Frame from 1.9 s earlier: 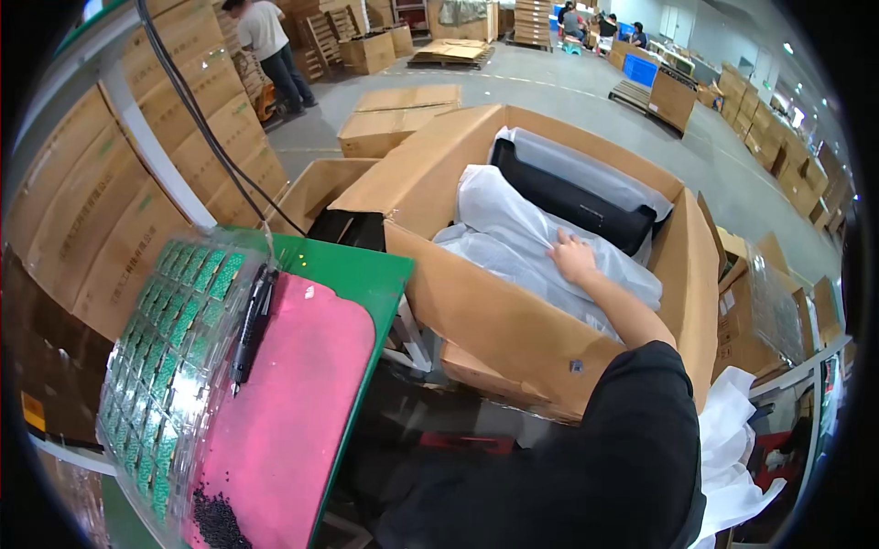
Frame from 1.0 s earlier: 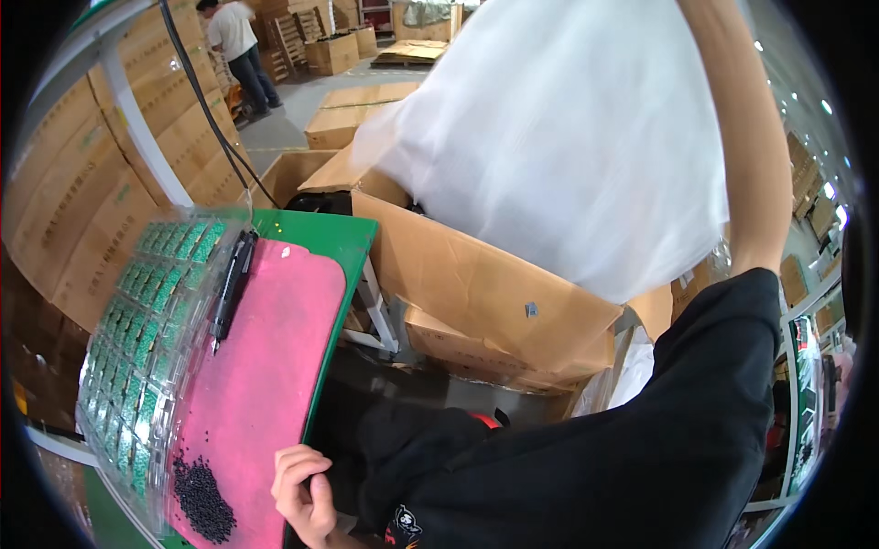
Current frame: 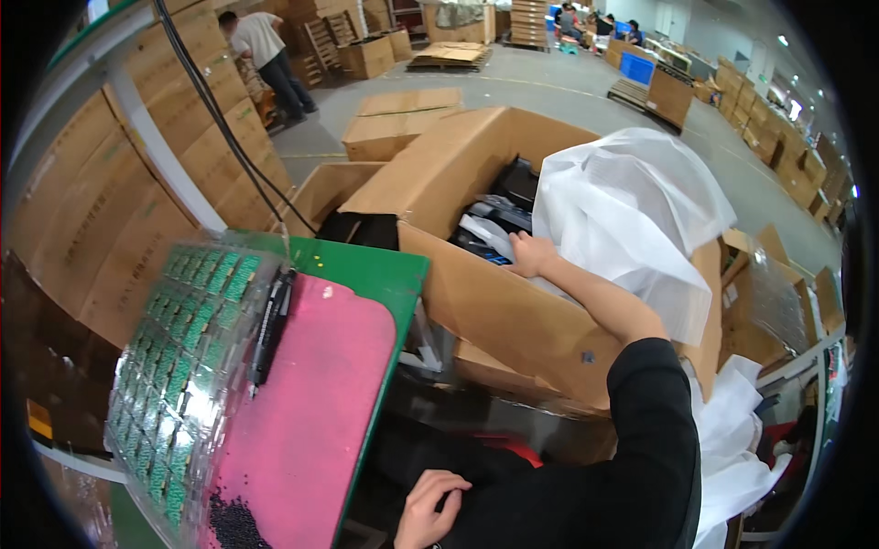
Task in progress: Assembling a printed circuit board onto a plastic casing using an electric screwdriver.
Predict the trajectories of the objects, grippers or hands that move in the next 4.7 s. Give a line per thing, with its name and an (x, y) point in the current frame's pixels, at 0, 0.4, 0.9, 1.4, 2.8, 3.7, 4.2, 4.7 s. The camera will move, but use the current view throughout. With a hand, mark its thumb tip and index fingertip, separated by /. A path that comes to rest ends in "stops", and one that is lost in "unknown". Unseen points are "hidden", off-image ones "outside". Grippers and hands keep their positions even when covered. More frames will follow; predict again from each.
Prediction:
white foam wrapping sheet: (629, 226) (607, 218) (555, 217) (574, 163) (674, 471) hidden hidden hidden
black plastic casing: hidden hidden hidden hidden (577, 303) (577, 303) (543, 209) (578, 200)
left hand: (458, 491)/(466, 486) (466, 489)/(472, 486) (465, 493)/(471, 489) (460, 494)/(465, 490) (499, 456)/(508, 448) (436, 463)/(434, 448) (405, 463)/(397, 442) (456, 432)/(452, 403)
right hand: (500, 269)/(513, 231) (504, 208)/(504, 217) (519, 168)/(510, 165) (589, 139)/(584, 143) (678, 454)/(676, 454) (599, 234)/(595, 220) (554, 244)/(566, 234) (602, 161)/(609, 174)

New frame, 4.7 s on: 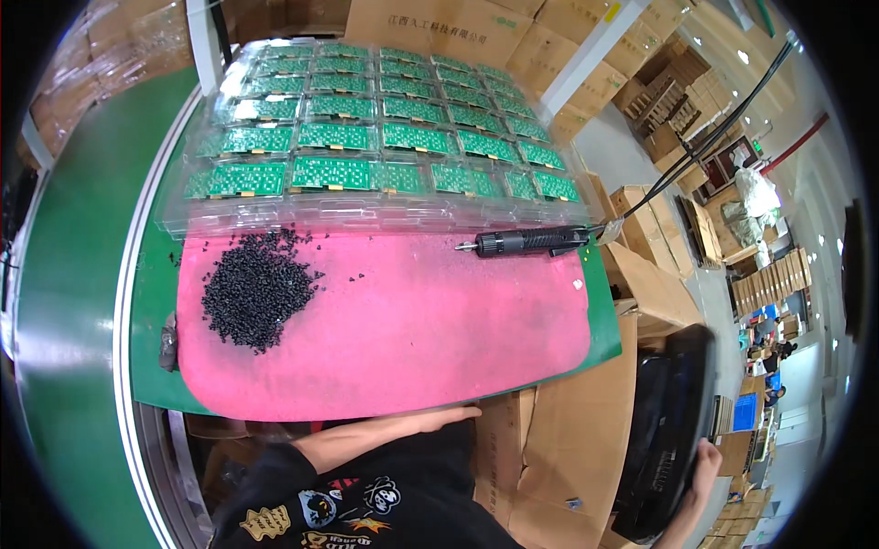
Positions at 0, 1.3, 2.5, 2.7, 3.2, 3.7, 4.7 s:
black plastic casing: (668, 432) (448, 336) (441, 353) stops
green printed circuit board: hidden hidden (452, 302) (463, 305) (441, 342) stops
left hand: (450, 425)/(475, 409) (301, 333)/(296, 296) (418, 324)/(431, 276) (415, 332)/(432, 264) (396, 373)/(406, 321) (396, 370)/(408, 319) (294, 282)/(297, 265)
right hand: (703, 440)/(694, 447) (421, 172)/(423, 148) (501, 315)/(510, 271) (501, 329)/(516, 282) (477, 362)/(477, 318) (478, 363)/(477, 319) (576, 237)/(572, 221)

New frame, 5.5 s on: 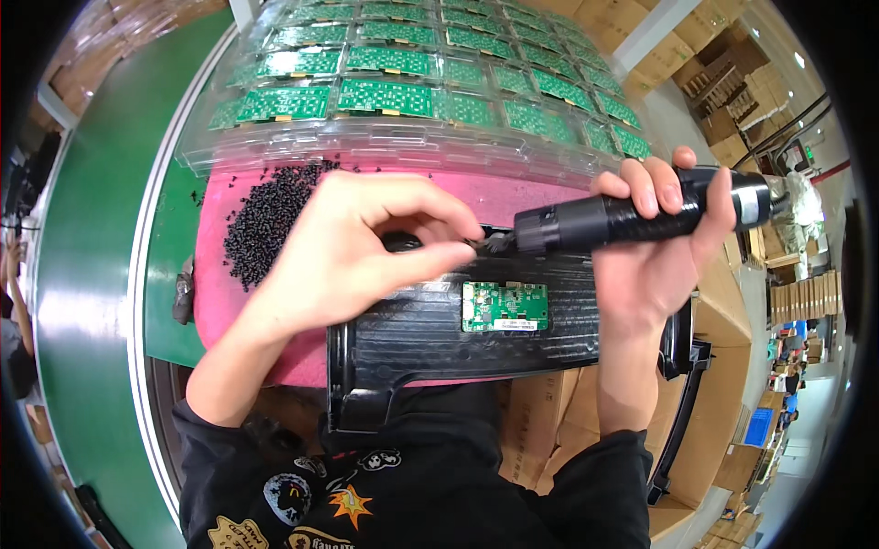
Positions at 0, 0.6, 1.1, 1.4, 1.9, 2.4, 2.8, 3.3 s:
black electric screwdriver: (635, 213) (674, 321) (669, 329) (660, 331) (669, 271) (665, 271) stops
pinch of small black screws: (478, 246) (501, 291) (494, 299) (489, 306) hidden hidden hidden hidden
left hand: (454, 257)/(464, 236) (474, 282)/(483, 271) (469, 298)/(481, 282) (466, 302)/(486, 285) (445, 301)/(473, 289) (442, 306)/(470, 292) (433, 303)/(470, 293) (429, 302)/(467, 295)
right hand: (730, 175)/(693, 162) (803, 365)/(780, 294) (798, 392)/(778, 315) (783, 397)/(751, 310) (723, 261)/(673, 236) (721, 265)/(668, 232) (710, 268)/(658, 231) (727, 274)/(673, 230)

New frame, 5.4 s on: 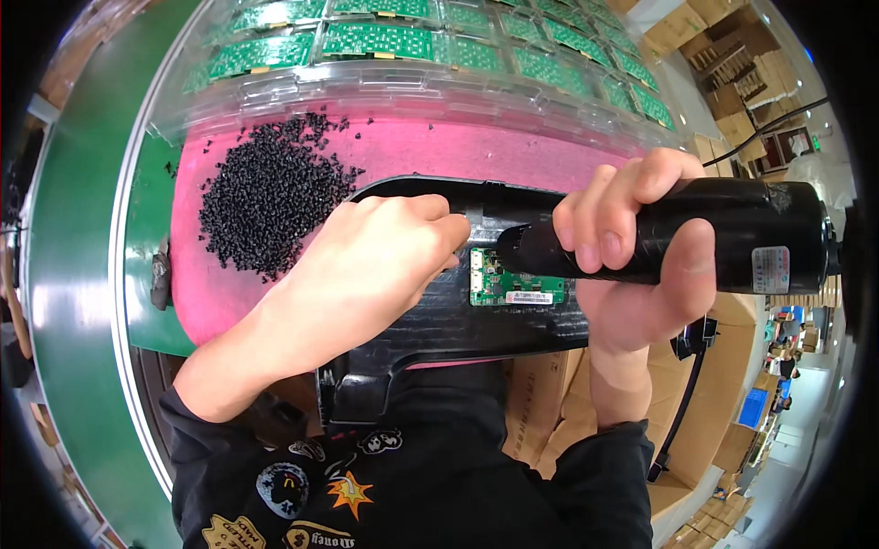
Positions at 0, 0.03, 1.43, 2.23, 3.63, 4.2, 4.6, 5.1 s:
black plastic casing: (501, 281) (501, 281) (501, 281) (501, 281) (503, 304) (575, 252) (419, 256) (164, 271)
green printed circuit board: (516, 279) (516, 279) (516, 279) (516, 279) (509, 304) (448, 293) hidden hidden
black electric screwdriver: (666, 240) (664, 240) (663, 317) (689, 339) (688, 243) (662, 205) (645, 183) (645, 183)
left hand: (443, 256)/(441, 243) (440, 256)/(439, 243) (477, 261)/(471, 245) (497, 301)/(498, 268) (425, 235)/(423, 212) (249, 272)/(275, 220) unknown
right hand: (720, 238)/(638, 179) (717, 239)/(635, 181) (675, 406)/(622, 274) (783, 452)/(792, 346) (730, 206)/(703, 190) (808, 314)/(817, 297) (672, 366)/(695, 370) (653, 409)/(670, 408)

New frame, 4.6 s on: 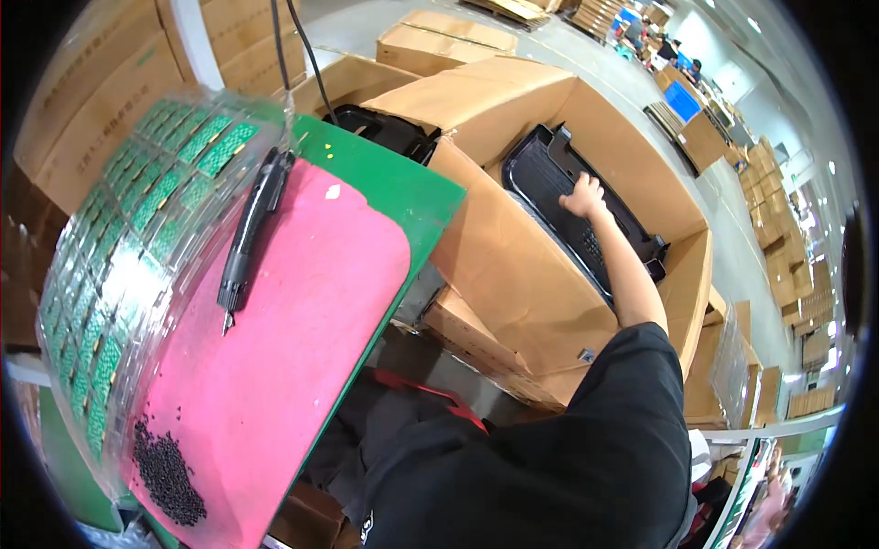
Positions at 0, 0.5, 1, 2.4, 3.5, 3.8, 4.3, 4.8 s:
black plastic casing: (209, 451) (176, 546) outside hidden hidden hidden hidden hidden
black plastic casing: (580, 213) (589, 214) (582, 191) (287, 383) (288, 391) stops
green printed circuit board: hidden hidden hidden (187, 196) (151, 411) (169, 417) (177, 407) (249, 409)
right hand: (562, 196)/(585, 171) (595, 238)/(609, 216) (604, 206)/(612, 201) (211, 207)/(187, 193) (169, 369)/(151, 385) (186, 369)/(165, 387) (248, 368)/(187, 328) (309, 382)/(262, 354)

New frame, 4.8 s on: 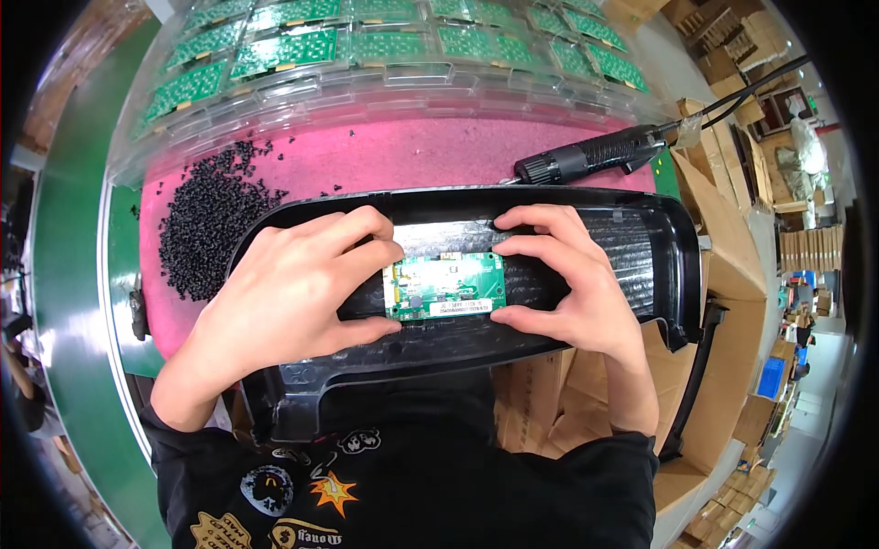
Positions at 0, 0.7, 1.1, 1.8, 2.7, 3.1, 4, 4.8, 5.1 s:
black electric screwdriver: (591, 155) (591, 155) (598, 157) (616, 100) outside (684, 279) (651, 220) (370, 492) (343, 449)
left hand: (377, 322)/(394, 256) (378, 317)/(386, 254) (255, 207)/(258, 176) (254, 161)/(250, 151) (384, 285)/(386, 262) (378, 278)/(380, 260) (357, 293)/(390, 276) (389, 296)/(403, 261) (382, 283)/(404, 237)
right hand: (504, 313)/(503, 250) (512, 312)/(515, 238) (657, 162)/(656, 134) (664, 56)/(620, 22) unknown

